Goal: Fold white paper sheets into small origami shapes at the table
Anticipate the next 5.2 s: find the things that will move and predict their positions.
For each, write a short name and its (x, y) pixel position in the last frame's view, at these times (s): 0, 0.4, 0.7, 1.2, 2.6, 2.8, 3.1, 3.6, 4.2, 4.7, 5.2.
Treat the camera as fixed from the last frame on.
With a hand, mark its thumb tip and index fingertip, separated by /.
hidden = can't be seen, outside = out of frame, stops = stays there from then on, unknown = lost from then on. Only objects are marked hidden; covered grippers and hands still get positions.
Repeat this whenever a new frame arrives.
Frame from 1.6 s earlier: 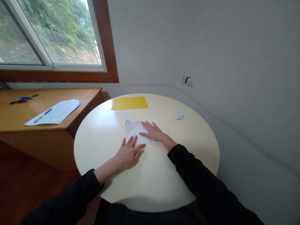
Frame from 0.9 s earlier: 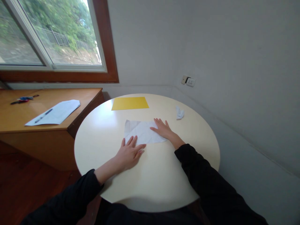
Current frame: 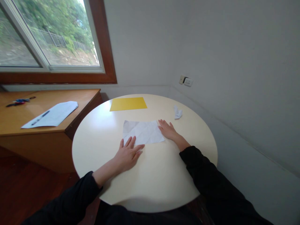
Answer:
right hand: (159, 126)/(158, 121) (160, 126)/(158, 122) (160, 126)/(159, 120) (158, 127)/(153, 124) (157, 121)/(156, 122) (156, 122)/(157, 124) stops

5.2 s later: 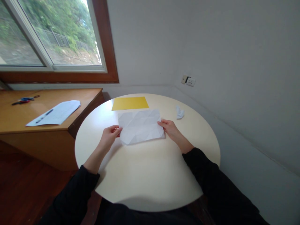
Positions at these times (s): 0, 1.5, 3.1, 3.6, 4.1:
creased white paper sheet: (141, 127) (140, 127) hidden (104, 118) (103, 118)
left hand: (124, 128)/(123, 129) (115, 129)/(122, 128) unknown

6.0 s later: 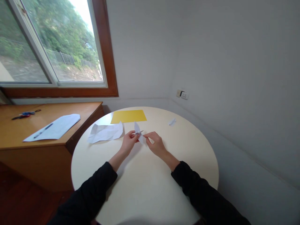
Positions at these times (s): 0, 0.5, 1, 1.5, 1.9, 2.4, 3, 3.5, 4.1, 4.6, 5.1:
white origami crane: (139, 133) (138, 135) (141, 139) (140, 141) (140, 138) (143, 140) (142, 138) (143, 137) (141, 137) (141, 138) (139, 142)
left hand: (141, 134)/(139, 133) (139, 137)/(139, 133) (143, 140)/(144, 141) (143, 142)/(145, 142) (142, 141)/(142, 138) (144, 143)/(143, 139) (137, 136)/(135, 138) (137, 136)/(136, 138) (142, 139)/(143, 140) stops
right hand: (147, 137)/(143, 137) (143, 140)/(141, 138) (147, 137)/(145, 134) (145, 139)/(142, 137) (145, 141)/(141, 137) (145, 138)/(148, 140) (147, 136)/(148, 143) (148, 136)/(150, 142) (145, 140)/(142, 136) (145, 141)/(142, 136) (144, 144)/(139, 137)

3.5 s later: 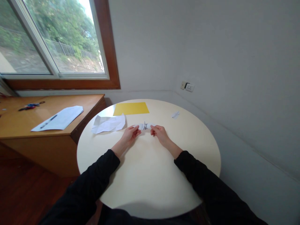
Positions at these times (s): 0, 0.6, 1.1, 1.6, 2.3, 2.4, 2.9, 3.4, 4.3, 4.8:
white origami crane: (145, 127) (144, 126) (143, 128) (141, 131) (140, 132) (141, 132) (141, 132) (143, 129) stops
left hand: (140, 126)/(138, 128) (144, 130)/(145, 130) (144, 129)/(146, 129) (143, 131)/(145, 130) (141, 127)/(144, 128) (143, 129)/(145, 129) (143, 129)/(145, 129) (145, 130)/(145, 131) (143, 128)/(141, 128) (142, 128)/(141, 126)
right hand: (151, 126)/(152, 132) (147, 130)/(144, 126) (147, 131)/(144, 126) (146, 134)/(141, 127) (147, 135)/(140, 127) (147, 135)/(140, 128) (146, 135)/(141, 127) (145, 129)/(146, 129) stops

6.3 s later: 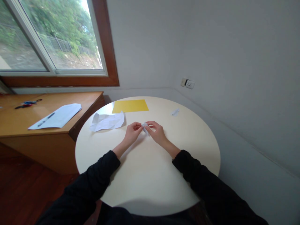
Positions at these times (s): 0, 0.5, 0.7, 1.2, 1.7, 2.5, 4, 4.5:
left hand: (144, 127)/(142, 127) (143, 127)/(142, 127) (143, 128)/(142, 122) (142, 125)/(143, 125) (143, 128)/(144, 124) (144, 127)/(142, 128) (148, 132)/(148, 122) (143, 126)/(144, 126)

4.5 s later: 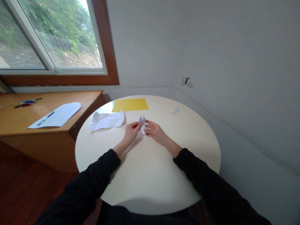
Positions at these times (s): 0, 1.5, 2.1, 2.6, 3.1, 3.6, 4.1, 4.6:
left hand: (143, 124)/(144, 125) (142, 123)/(140, 128) (139, 122)/(139, 125) (139, 122)/(138, 127) (144, 124)/(144, 130) (145, 126)/(144, 125) (147, 126)/(144, 126) (145, 126)/(140, 120)
right hand: (144, 130)/(143, 121) (141, 128)/(144, 133) (140, 132)/(140, 132) (140, 133)/(139, 128) (145, 125)/(147, 126) (144, 125)/(148, 127) (145, 124)/(149, 126) (145, 126)/(148, 121)

